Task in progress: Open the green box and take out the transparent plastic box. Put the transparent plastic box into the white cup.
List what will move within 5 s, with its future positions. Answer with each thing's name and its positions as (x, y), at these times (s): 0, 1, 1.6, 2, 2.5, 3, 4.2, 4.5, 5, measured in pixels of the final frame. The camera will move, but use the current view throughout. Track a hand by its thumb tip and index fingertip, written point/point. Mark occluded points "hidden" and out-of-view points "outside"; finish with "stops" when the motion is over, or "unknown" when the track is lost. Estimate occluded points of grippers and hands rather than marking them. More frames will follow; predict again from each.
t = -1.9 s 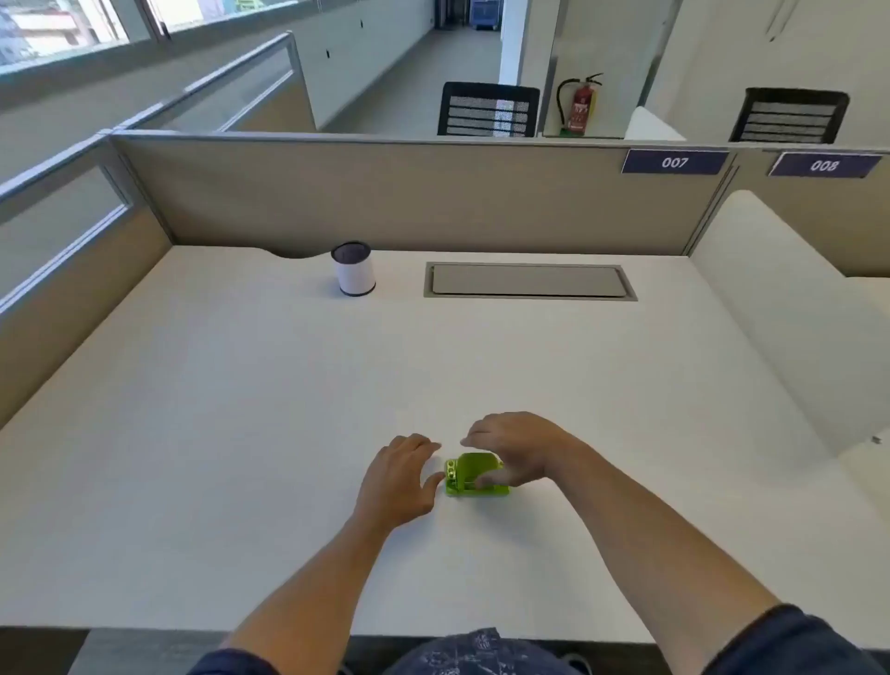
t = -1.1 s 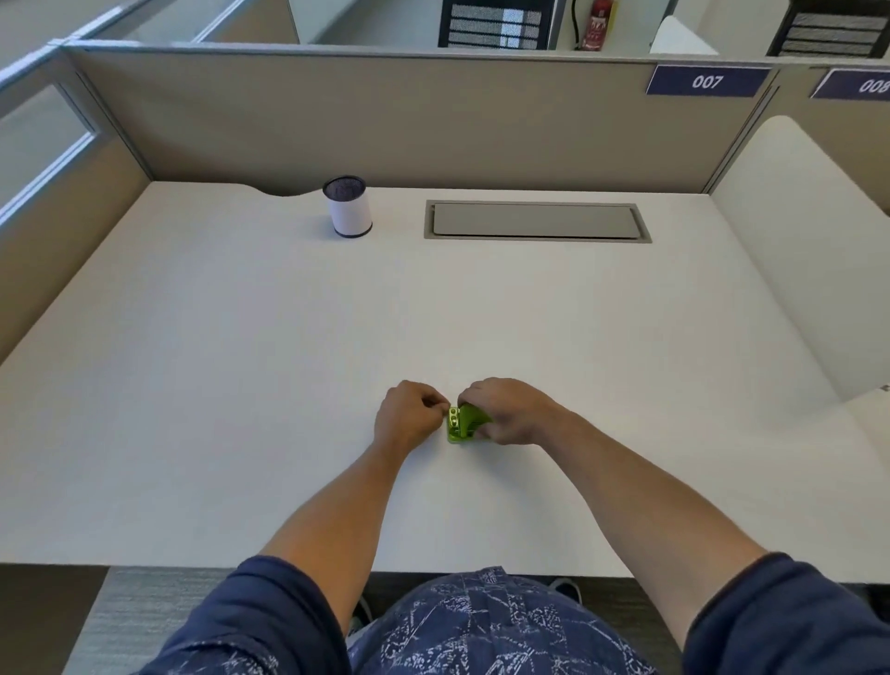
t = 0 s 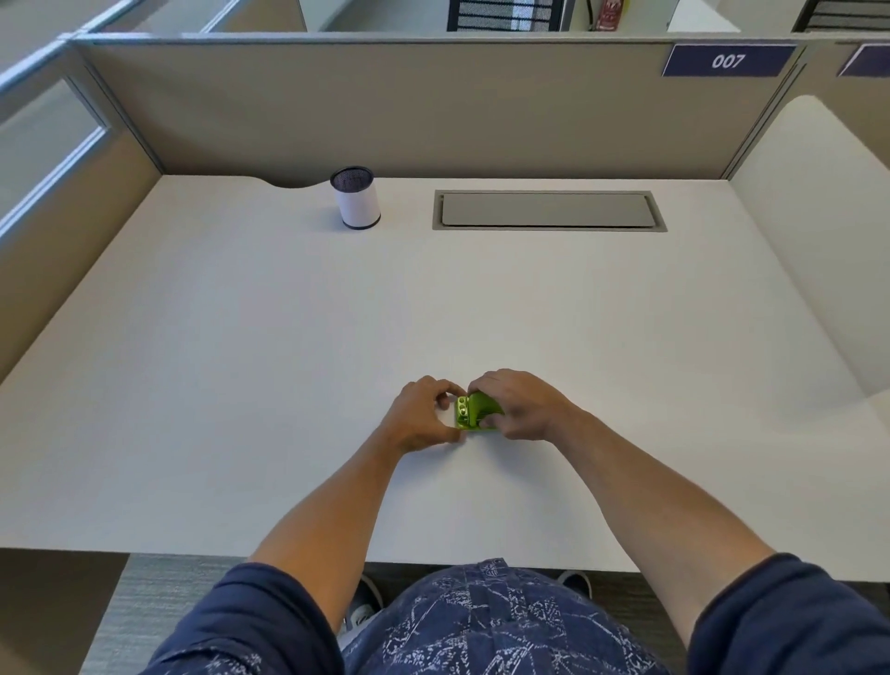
green plastic box (hole punch): (478, 411) (481, 409) (487, 388) (536, 375) (564, 405) (558, 419) stops
transparent plastic box: hidden hidden (470, 418) (486, 414) (483, 412) (479, 400) (380, 171) (369, 154) (352, 163)
left hand: (467, 438)/(463, 399) (472, 438)/(460, 401) (471, 438)/(459, 402) (469, 437)/(462, 400) (460, 432)/(458, 398) (460, 416)/(457, 380) (356, 197)/(323, 182) (370, 189)/(314, 167) (376, 185)/(343, 174)
right hand: (487, 421)/(473, 393) (487, 419)/(477, 391) (482, 397)/(487, 371) (527, 375)/(540, 358) (565, 403)/(575, 391) (528, 367)/(553, 351) (406, 175)/(403, 177) (391, 157)/(387, 156) (364, 151)/(370, 163)

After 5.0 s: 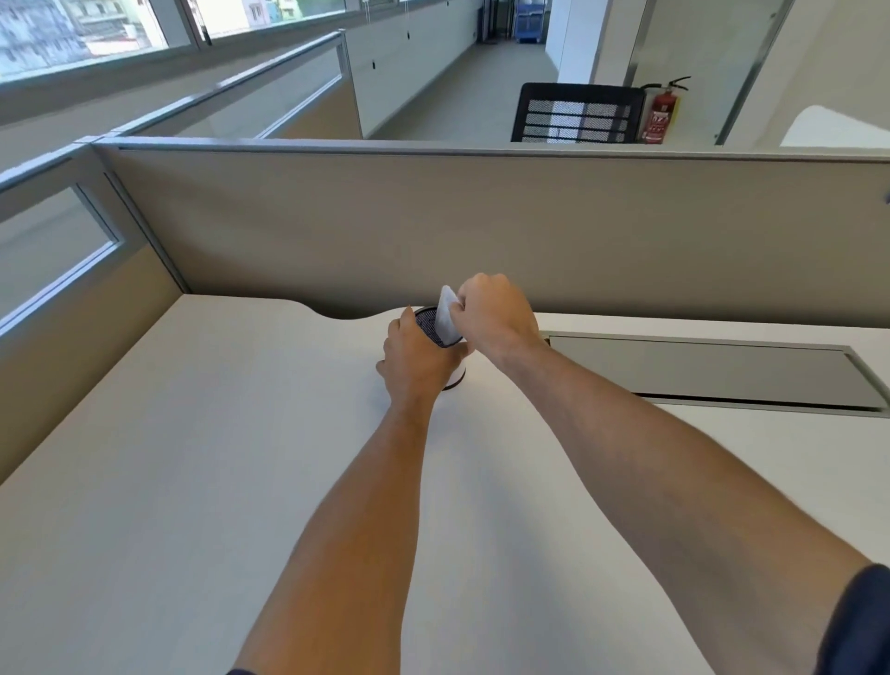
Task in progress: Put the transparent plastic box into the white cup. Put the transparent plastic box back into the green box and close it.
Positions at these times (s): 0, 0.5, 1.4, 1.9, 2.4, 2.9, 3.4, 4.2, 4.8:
transparent plastic box: (448, 316) (443, 325) (472, 305) (540, 379) (648, 582) outside outside outside hidden
left hand: (474, 340)/(424, 320) (470, 342)/(430, 321) (469, 343)/(427, 321) (530, 418)/(484, 342) (623, 616)/(594, 529) outside outside outside outside
right hand: (466, 298)/(478, 319) (472, 315)/(474, 328) (497, 318)/(505, 336) (563, 399)/(573, 408) (690, 619)/(698, 621) outside outside outside outside

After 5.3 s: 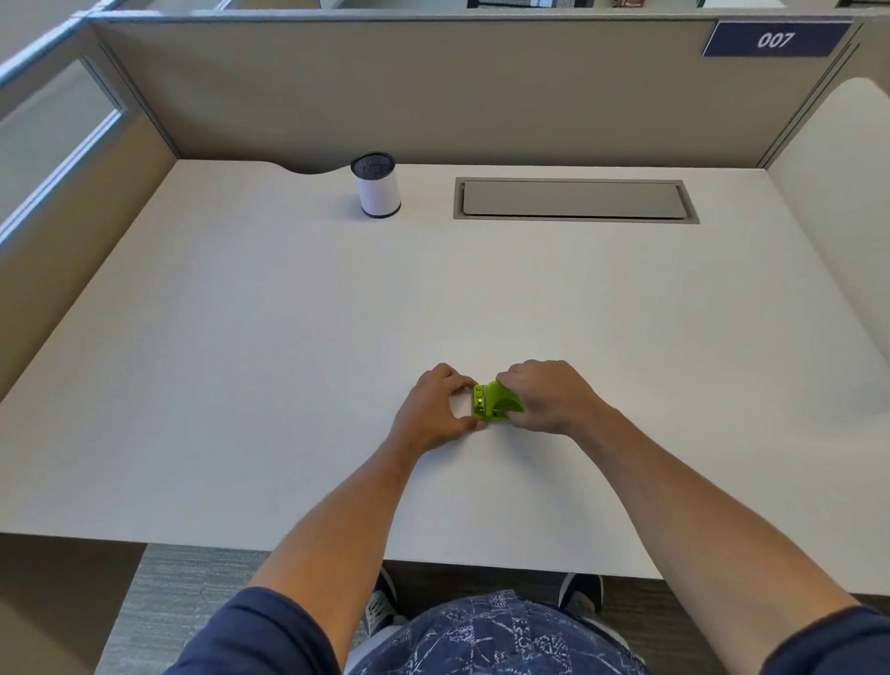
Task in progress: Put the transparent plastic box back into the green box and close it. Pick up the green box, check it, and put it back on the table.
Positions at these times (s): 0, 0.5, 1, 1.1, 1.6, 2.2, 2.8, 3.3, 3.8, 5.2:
left hand: (487, 425)/(476, 388) (488, 423)/(476, 387) (478, 419)/(474, 391) (479, 417)/(480, 385) (484, 425)/(483, 382) (489, 423)/(479, 382) (487, 424)/(478, 386) (491, 418)/(486, 387) (490, 420)/(484, 388) (451, 387)/(428, 342)
right hand: (504, 407)/(509, 389) (508, 403)/(508, 387) (500, 406)/(505, 391) (497, 406)/(502, 390) (495, 410)/(494, 386) (498, 407)/(487, 385) (497, 410)/(484, 395) (526, 421)/(527, 397) (540, 426)/(532, 403) (572, 384)/(600, 346)

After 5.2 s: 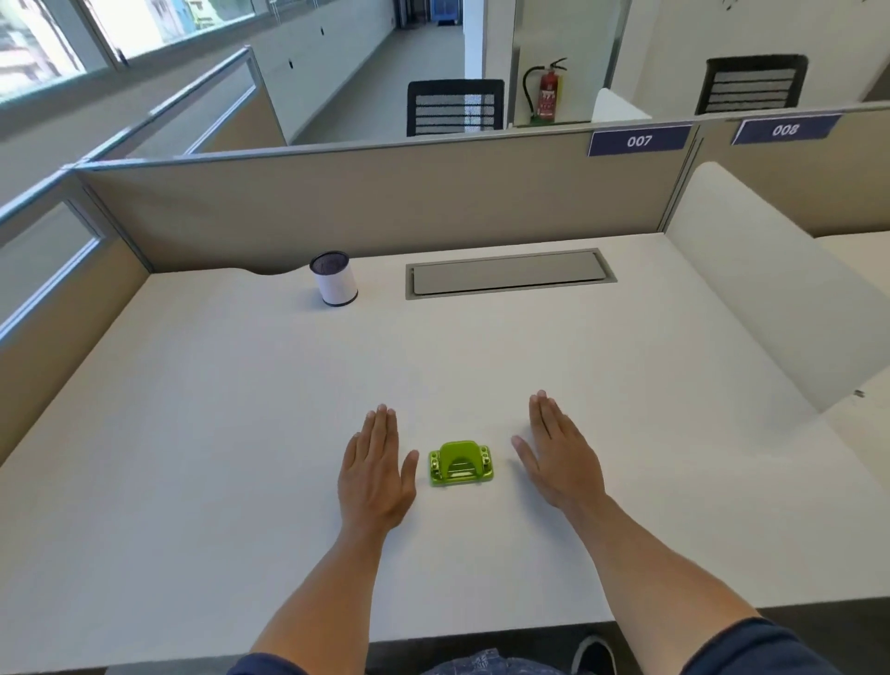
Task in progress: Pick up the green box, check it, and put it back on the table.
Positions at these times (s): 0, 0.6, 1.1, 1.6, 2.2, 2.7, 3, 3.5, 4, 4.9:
green plastic box (hole punch): (460, 463) (460, 463) (460, 463) (467, 461) (462, 461) (462, 462) (461, 465) (459, 444) (452, 437) (463, 415)
transparent plastic box: hidden hidden hidden hidden hidden (462, 483) (463, 489) hidden hidden (468, 431)
left hand: (409, 452)/(385, 412) (416, 453)/(391, 408) (444, 487)/(442, 438) (458, 474)/(455, 439) (450, 487)/(446, 437) (429, 467)/(438, 456) (428, 468)/(435, 458) (445, 480)/(446, 473) (435, 465)/(448, 461) (451, 427)/(467, 422)
right hand: (521, 435)/(540, 396) (514, 442)/(528, 398) (494, 474)/(484, 443) (492, 472)/(485, 455) (481, 478)/(481, 448) (497, 469)/(488, 454) (487, 460)/(488, 462) (477, 420)/(473, 426) (468, 436)/(463, 416) (472, 427)/(478, 413)

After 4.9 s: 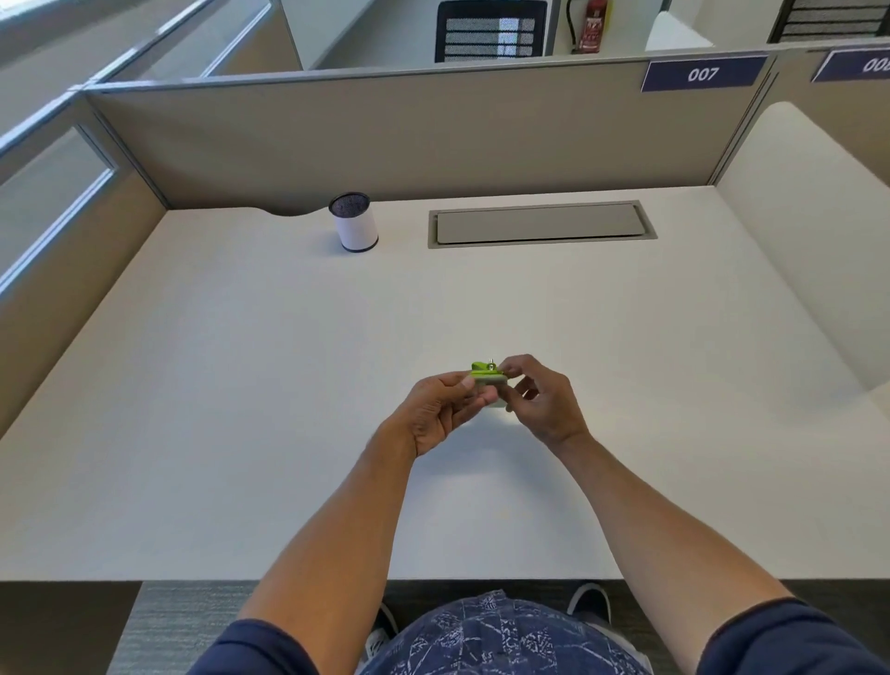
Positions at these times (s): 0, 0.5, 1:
green plastic box (hole punch): (485, 372) (486, 369) (488, 402)
left hand: (473, 383)/(489, 379) (473, 376)/(488, 378) (465, 404)/(471, 403)
right hand: (494, 385)/(501, 370) (494, 378)/(496, 374) (506, 383)/(504, 396)

